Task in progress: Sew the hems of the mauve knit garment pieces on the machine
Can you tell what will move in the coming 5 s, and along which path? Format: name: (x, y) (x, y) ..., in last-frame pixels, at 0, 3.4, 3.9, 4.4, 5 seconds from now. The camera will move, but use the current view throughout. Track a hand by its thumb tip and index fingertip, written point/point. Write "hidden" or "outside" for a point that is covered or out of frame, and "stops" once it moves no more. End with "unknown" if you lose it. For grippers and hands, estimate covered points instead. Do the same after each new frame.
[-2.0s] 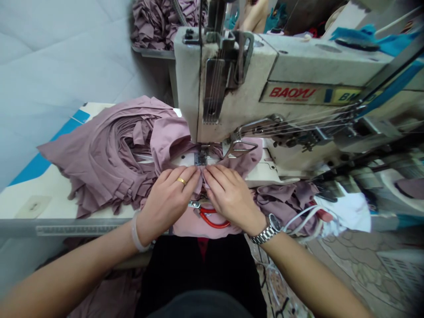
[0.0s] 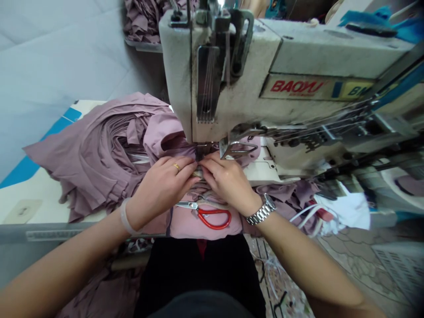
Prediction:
mauve knit garment piece: hidden (176, 152) (175, 151) (175, 147) (168, 146)
left hand: (198, 180)/(197, 166) (104, 164)/(96, 166) (123, 127)/(134, 133) (141, 187)/(148, 167) unknown
right hand: (205, 169)/(200, 164) (280, 175)/(275, 168) (254, 179)/(240, 174) (211, 186)/(201, 174) (208, 190)/(200, 176)

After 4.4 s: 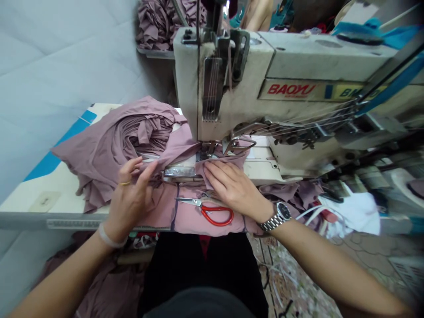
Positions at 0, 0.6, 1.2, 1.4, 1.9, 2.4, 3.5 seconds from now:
right hand: (215, 183)/(206, 171) (212, 186)/(205, 173) (214, 184)/(208, 169) (214, 183)/(209, 168) (221, 179)/(218, 165) (214, 185)/(207, 170) (209, 180)/(205, 164)

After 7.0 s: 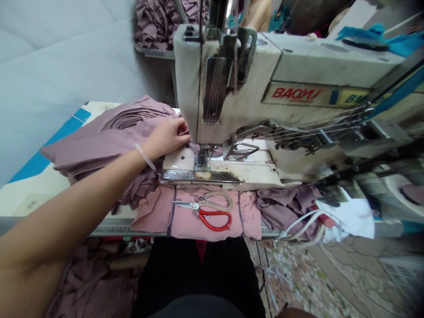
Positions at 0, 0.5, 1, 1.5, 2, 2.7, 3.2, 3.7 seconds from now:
mauve knit garment piece: hidden hidden (167, 132) (173, 145) (170, 146) stops

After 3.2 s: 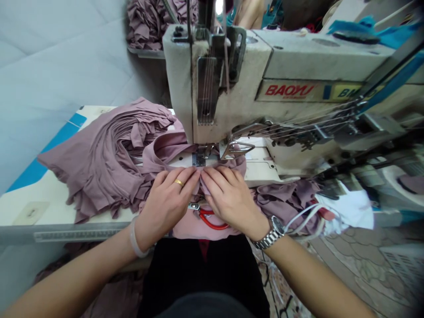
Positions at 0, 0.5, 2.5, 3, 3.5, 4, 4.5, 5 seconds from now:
mauve knit garment piece: (166, 148) (166, 147) (172, 136) (172, 136) hidden hidden hidden hidden
mauve knit garment piece: hidden hidden hidden hidden (164, 133) (177, 134) (172, 131) (176, 139)
left hand: (189, 188)/(200, 172) (192, 181)/(199, 167) (147, 103)/(142, 103) unknown

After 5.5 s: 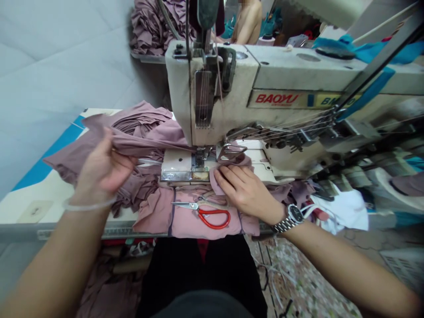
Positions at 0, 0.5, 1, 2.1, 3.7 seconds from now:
mauve knit garment piece: (162, 141) (173, 142) stops
left hand: (127, 130)/(139, 132) (180, 178)/(188, 170) (179, 184)/(192, 176) (190, 185)/(200, 170) (199, 184)/(199, 166)
right hand: (226, 185)/(216, 174) (216, 183)/(213, 168) (218, 184)/(212, 169) (207, 187)/(202, 172) (207, 176)/(200, 166)

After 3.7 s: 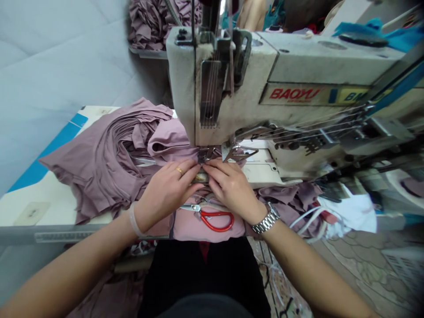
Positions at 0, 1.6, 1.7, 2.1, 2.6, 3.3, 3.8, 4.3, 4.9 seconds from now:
mauve knit garment piece: hidden (162, 125) (162, 133) (161, 145) (171, 145) (169, 145) (170, 145) (170, 146) (172, 149)
left hand: (201, 186)/(200, 168) (143, 127)/(139, 127) (133, 137)/(127, 139) (127, 139)/(117, 146) (186, 185)/(197, 178) (190, 190)/(200, 174) (192, 190)/(201, 173) (192, 186)/(201, 169) (193, 188)/(199, 179)

